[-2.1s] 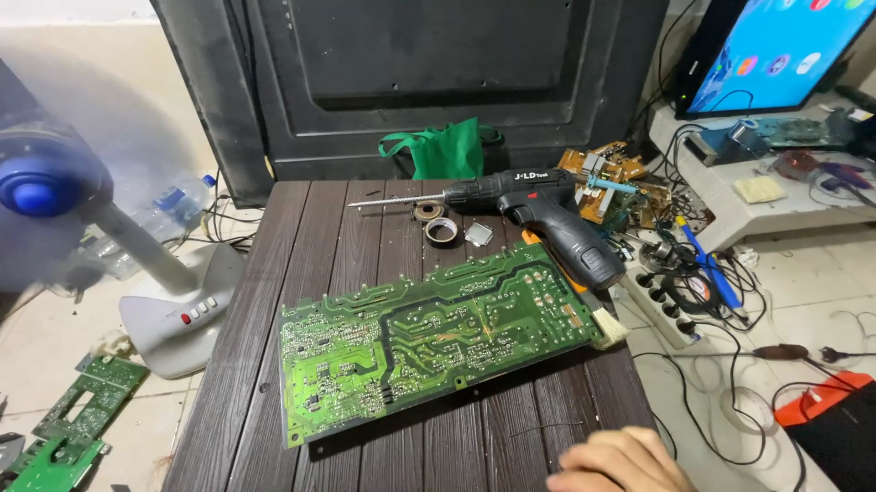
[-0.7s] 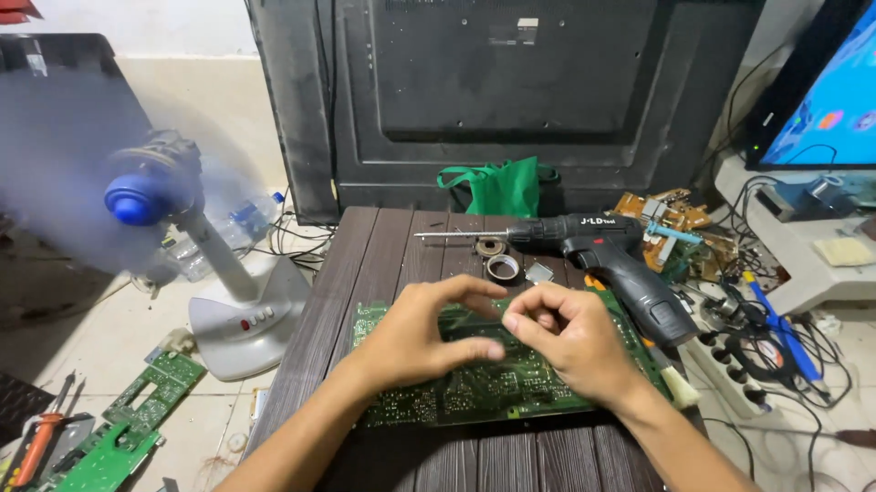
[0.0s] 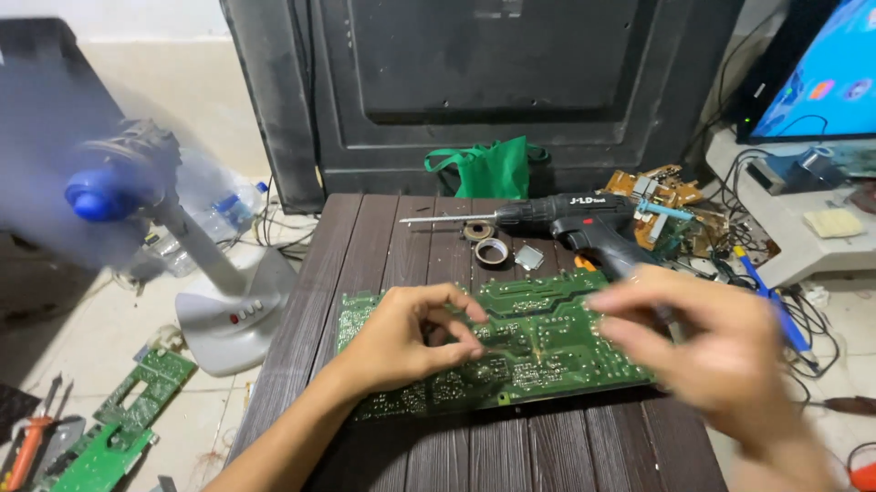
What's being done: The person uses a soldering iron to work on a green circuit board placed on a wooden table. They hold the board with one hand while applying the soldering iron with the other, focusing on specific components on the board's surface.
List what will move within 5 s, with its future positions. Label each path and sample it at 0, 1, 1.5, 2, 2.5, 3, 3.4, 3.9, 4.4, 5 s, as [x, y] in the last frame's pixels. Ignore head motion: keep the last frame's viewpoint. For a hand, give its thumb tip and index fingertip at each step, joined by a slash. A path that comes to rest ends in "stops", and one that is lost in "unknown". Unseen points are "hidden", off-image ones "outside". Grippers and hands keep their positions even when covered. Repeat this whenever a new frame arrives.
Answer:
orange-handled soldering iron: hidden hidden hidden outside [619, 272] [587, 308] [583, 319] stops
thin solder wire: [490, 351] [472, 356] [476, 352] [468, 363] [464, 358] [466, 361] stops
left hand: [480, 351]/[485, 327] [460, 358]/[461, 341] [465, 357]/[468, 347] [465, 363]/[458, 354] stops
right hand: [604, 326]/[597, 306] [742, 490]/[739, 469] unknown

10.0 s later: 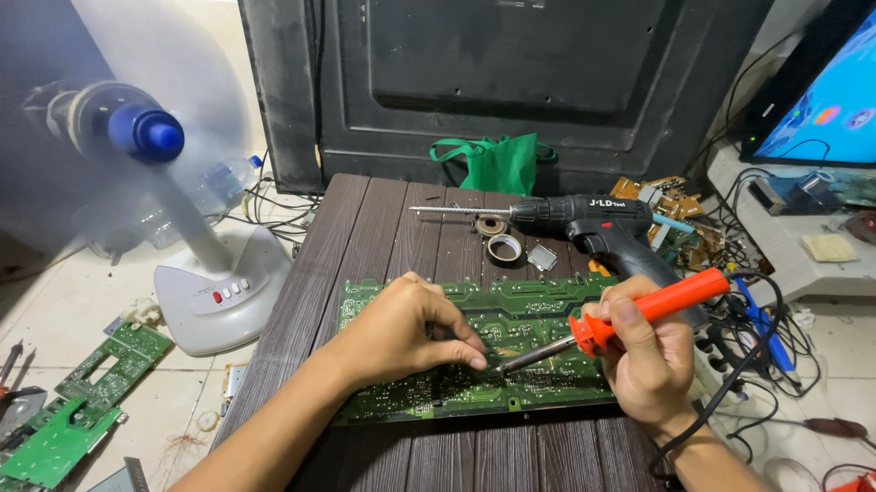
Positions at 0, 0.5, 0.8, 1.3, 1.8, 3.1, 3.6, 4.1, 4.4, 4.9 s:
thin solder wire: [490, 368] [490, 368] [489, 369] [489, 366] [478, 312] [474, 349] [479, 369] stops
left hand: [487, 370]/[481, 358] [488, 370]/[484, 358] [488, 372]/[483, 357] [489, 366]/[478, 356] [470, 313]/[478, 310] [470, 350]/[462, 337] [471, 372]/[469, 361] [463, 365]/[463, 360] [459, 362]/[459, 361] [454, 362]/[458, 365]

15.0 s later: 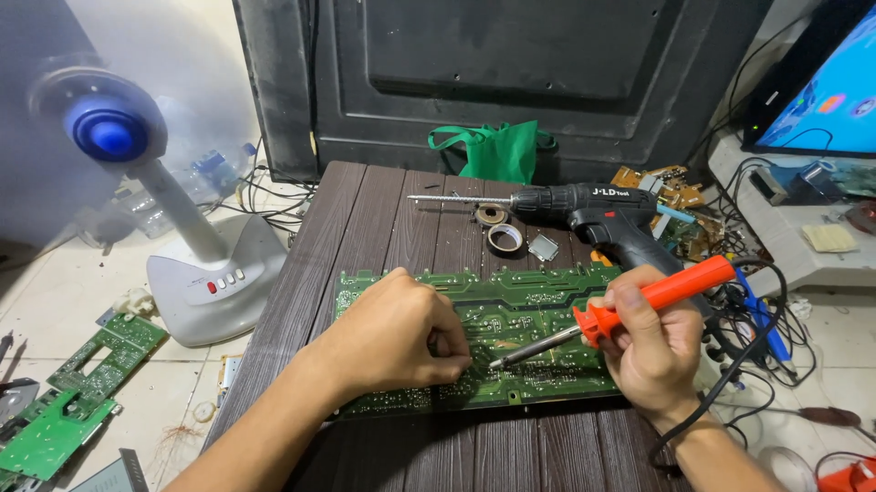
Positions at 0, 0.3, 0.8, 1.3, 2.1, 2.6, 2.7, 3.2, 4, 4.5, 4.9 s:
orange-handled soldering iron: [608, 314] [610, 314] [642, 301] [637, 303] [641, 307] [635, 312] [636, 313] [641, 311] [615, 321] stops
thin solder wire: [478, 362] [477, 362] [464, 312] hidden hidden [482, 343] [482, 343] [469, 332] [488, 334] stops
left hand: [453, 361]/[453, 364] [454, 361]/[453, 365] [461, 316]/[455, 313] [450, 323]/[443, 328] [463, 314]/[450, 323] [464, 338]/[473, 342] [465, 341]/[475, 339] [460, 324]/[459, 324] [474, 326]/[480, 311] stops
right hand: [625, 289]/[607, 310] [627, 289]/[609, 310] [666, 273]/[640, 293] [660, 277]/[636, 300] [668, 279]/[643, 302] [661, 289]/[642, 309] [661, 288]/[641, 308] [669, 287]/[647, 307] [636, 297]/[619, 316] stops

